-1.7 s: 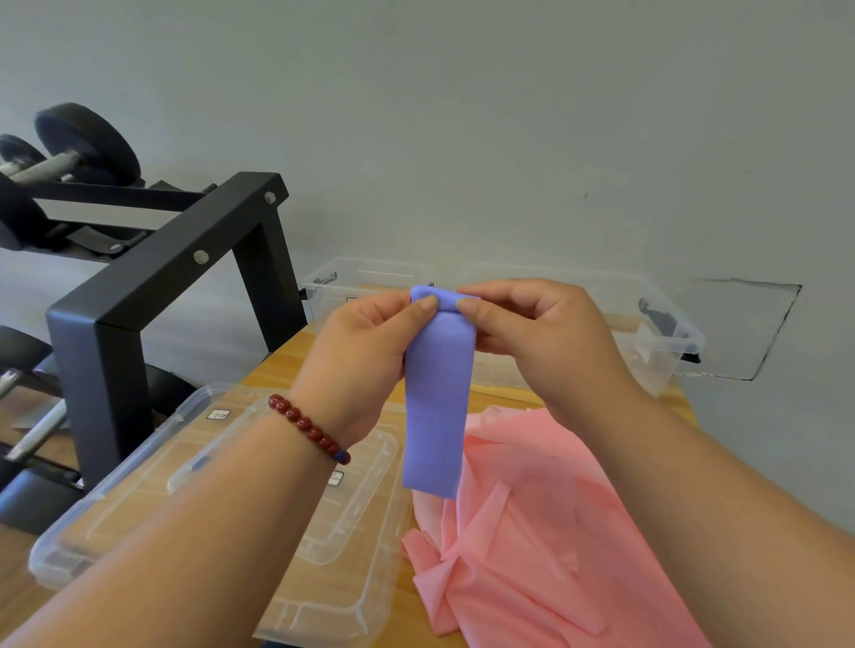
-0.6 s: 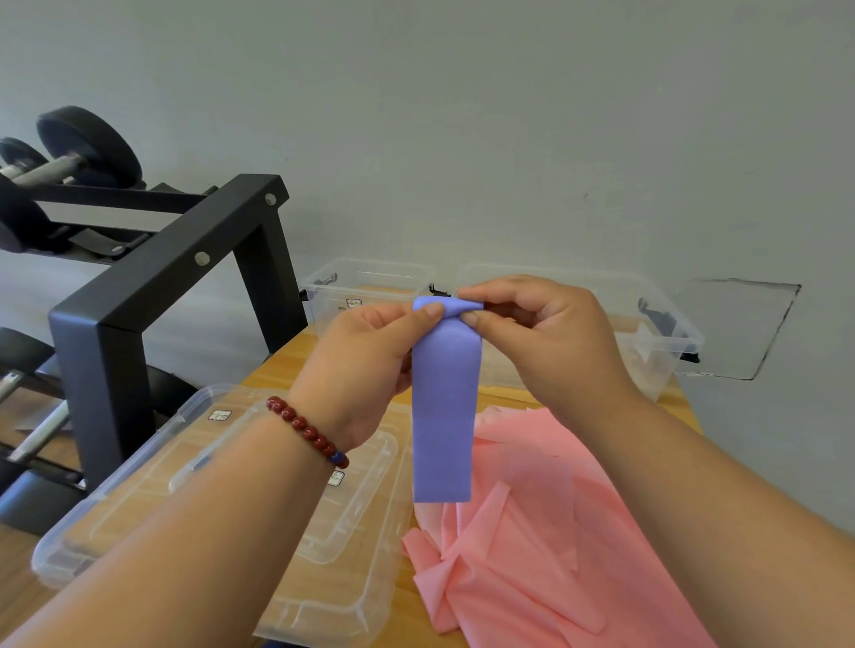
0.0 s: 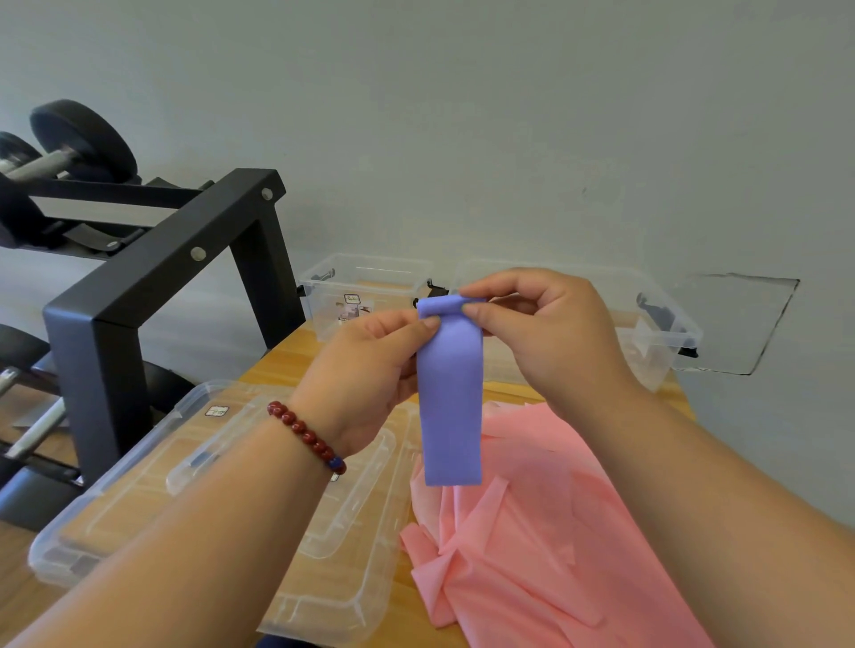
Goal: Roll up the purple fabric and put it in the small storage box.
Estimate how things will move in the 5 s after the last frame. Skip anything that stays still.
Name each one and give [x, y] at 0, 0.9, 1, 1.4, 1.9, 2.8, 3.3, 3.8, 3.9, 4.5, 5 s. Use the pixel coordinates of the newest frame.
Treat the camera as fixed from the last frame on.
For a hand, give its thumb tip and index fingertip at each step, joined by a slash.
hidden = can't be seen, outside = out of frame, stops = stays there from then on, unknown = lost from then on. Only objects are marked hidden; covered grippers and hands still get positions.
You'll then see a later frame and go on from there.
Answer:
purple fabric band: [450, 387] [453, 368] [453, 375] [451, 362] [446, 382] [443, 386] [448, 373] [445, 376] [442, 379] [447, 382] [440, 374]
left hand: [430, 322]/[457, 327] [435, 308]/[466, 299] [433, 308]/[466, 299] [436, 299]/[471, 296] [440, 326]/[468, 322] [437, 321]/[469, 319] [438, 319]/[460, 316] [443, 336]/[454, 334] [441, 337]/[453, 335] [439, 326]/[458, 328] [436, 326]/[460, 328]
right hand: [467, 307]/[461, 292] [461, 312]/[459, 284] [459, 312]/[460, 280] [475, 281]/[463, 252] [463, 307]/[443, 292] [452, 321]/[432, 291] [454, 301]/[442, 288] [457, 299]/[445, 289] [456, 298]/[442, 292] [454, 320]/[443, 302] [459, 310]/[454, 298]

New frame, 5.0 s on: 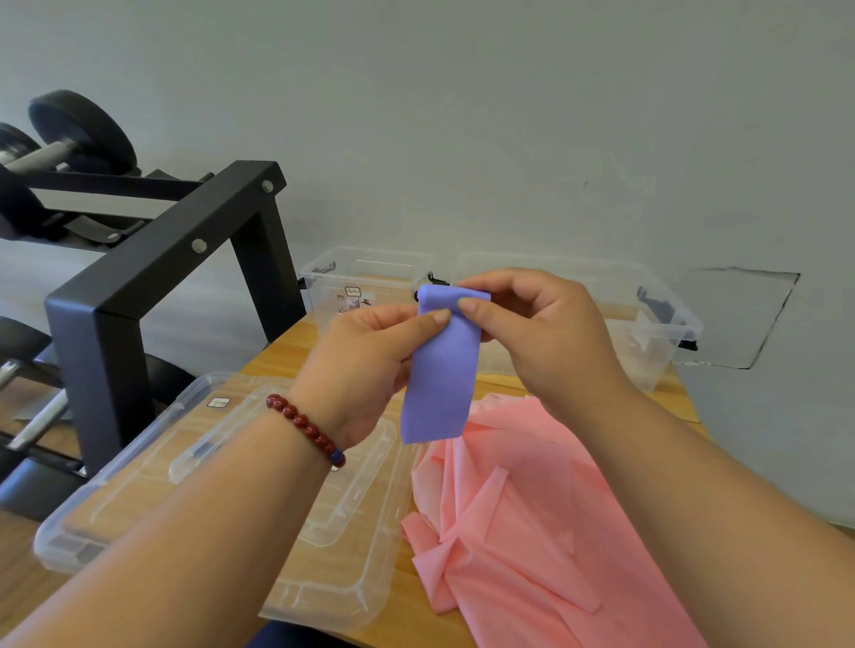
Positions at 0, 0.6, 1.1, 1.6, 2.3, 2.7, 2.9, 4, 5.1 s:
purple fabric band: [442, 363] [450, 372] [446, 374] [451, 363] [443, 364] [439, 358] [436, 355] [437, 351] [439, 340]
left hand: [438, 316]/[462, 318] [437, 316]/[460, 317] [441, 324]/[462, 325] [442, 326]/[462, 336] [431, 332]/[452, 341] [423, 332]/[448, 336] [437, 339]/[448, 333] [437, 329]/[453, 320] [433, 330]/[437, 307]
right hand: [461, 300]/[457, 288] [456, 316]/[448, 297] [458, 308]/[454, 295] [455, 320]/[449, 304] [447, 310]/[451, 300] [439, 309]/[446, 294] [437, 306]/[445, 292] [441, 314]/[438, 301] [444, 323]/[438, 306]

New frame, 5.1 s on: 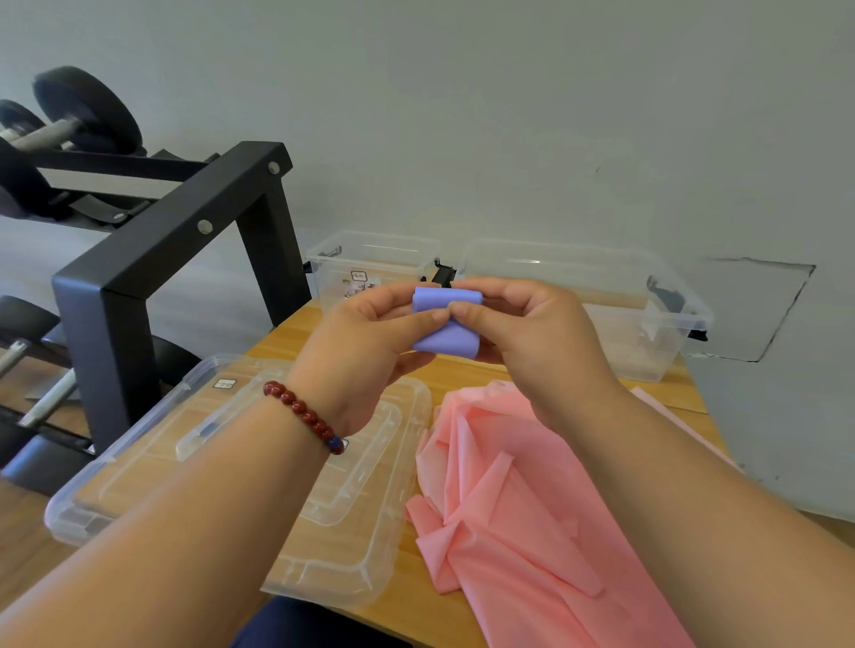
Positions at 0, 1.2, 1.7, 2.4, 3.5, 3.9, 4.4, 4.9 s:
purple fabric band: [448, 322] [450, 330] [440, 335] [432, 335] [401, 269] [395, 217] [370, 197] [372, 229]
left hand: [442, 312]/[446, 290] [433, 316]/[439, 300] [431, 332]/[435, 305] [422, 327]/[425, 304] [359, 292]/[353, 275] [312, 237]/[310, 226] [312, 203]/[318, 195] [334, 222]/[332, 212]
right hand: [453, 305]/[447, 287] [450, 323]/[444, 300] [443, 311]/[441, 313] [441, 334]/[439, 323] [418, 272]/[412, 265] [409, 220]/[406, 221] [382, 202]/[384, 206] [381, 230]/[381, 234]

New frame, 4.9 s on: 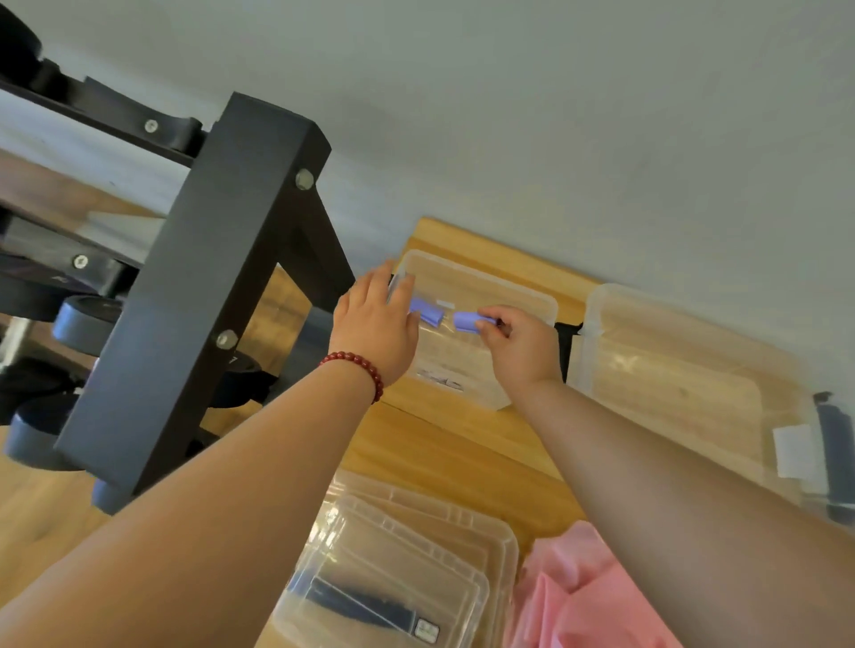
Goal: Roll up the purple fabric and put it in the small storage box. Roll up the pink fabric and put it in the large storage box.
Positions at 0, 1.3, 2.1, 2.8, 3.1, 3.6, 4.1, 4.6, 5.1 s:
left hand: [414, 307]/[406, 266] [412, 306]/[401, 260] [411, 307]/[400, 261] [411, 307]/[401, 262] [415, 306]/[402, 262] [425, 347]/[421, 305] [455, 472]/[455, 425] [508, 529]/[497, 484] [513, 541]/[499, 517]

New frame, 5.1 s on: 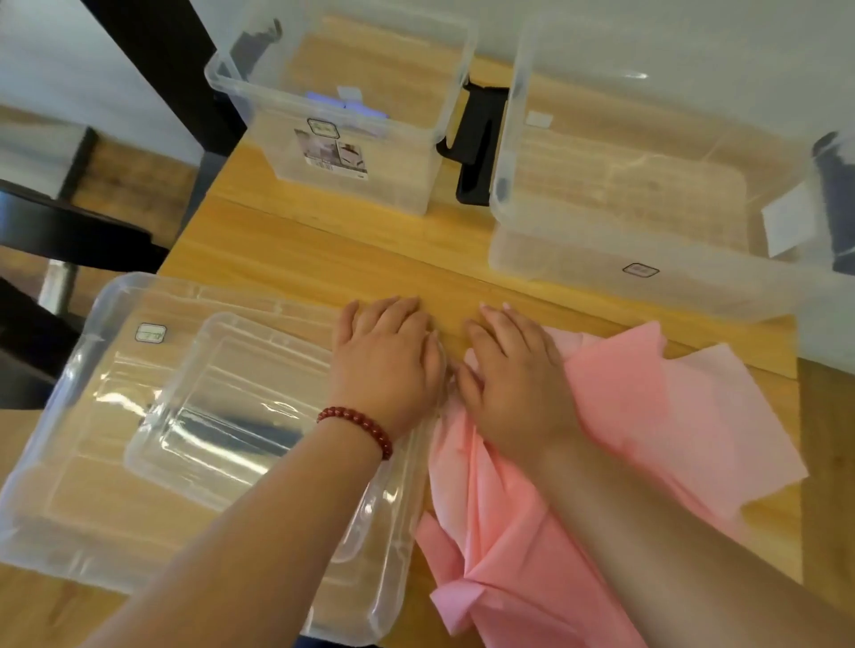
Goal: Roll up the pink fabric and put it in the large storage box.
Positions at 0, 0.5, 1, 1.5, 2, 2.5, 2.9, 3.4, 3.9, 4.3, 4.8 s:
pink fabric: [541, 541] [541, 541] [541, 541] [541, 541] [579, 550] [606, 579] [597, 575] [612, 618] [614, 598] [626, 563] [594, 443]
left hand: [432, 335]/[424, 329] [427, 332]/[423, 337] [433, 338]/[416, 359] [505, 403]/[496, 377] [551, 419]/[564, 442] [628, 399]/[642, 439] [684, 468]/[708, 492] [676, 454]/[674, 465] [697, 412]/[710, 411] [747, 364]/[808, 314] [654, 174]/[633, 181]
right hand: [460, 360]/[471, 328] [462, 369]/[470, 346] [463, 365]/[476, 361] [570, 366]/[600, 429] [601, 448]/[596, 399] [781, 407]/[694, 438] [748, 427]/[724, 430] [804, 488]/[806, 502] [826, 448]/outside outside [821, 224]/[829, 222]

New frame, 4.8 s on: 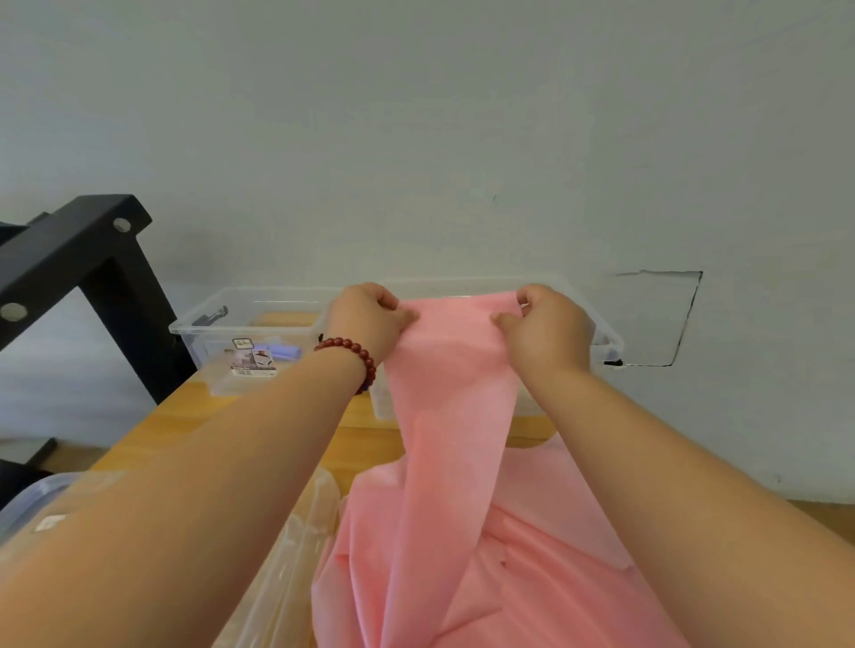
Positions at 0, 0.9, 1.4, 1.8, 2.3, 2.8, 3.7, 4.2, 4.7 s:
pink fabric: [461, 508] [464, 538] [465, 532] [468, 537] [471, 556] [470, 577] [474, 561] [472, 574] [475, 573]
large clear storage box: [484, 341] [484, 341] [483, 340] [488, 353] [493, 371] [491, 379] stops
left hand: [412, 305]/[401, 309] [412, 353]/[417, 358] [404, 329]/[409, 336] [398, 343]/[402, 348] [388, 348]/[396, 352] [396, 380]/[396, 400] [410, 361]/[387, 365] [408, 406]/[380, 414] [398, 372]/[407, 370]
right hand: [502, 307]/[510, 307] [503, 344]/[504, 354] [503, 338]/[497, 321] [516, 350]/[532, 370] [515, 357]/[526, 373] [483, 422]/[492, 435] [505, 360]/[519, 351] [488, 413]/[491, 428] [483, 393]/[496, 337]

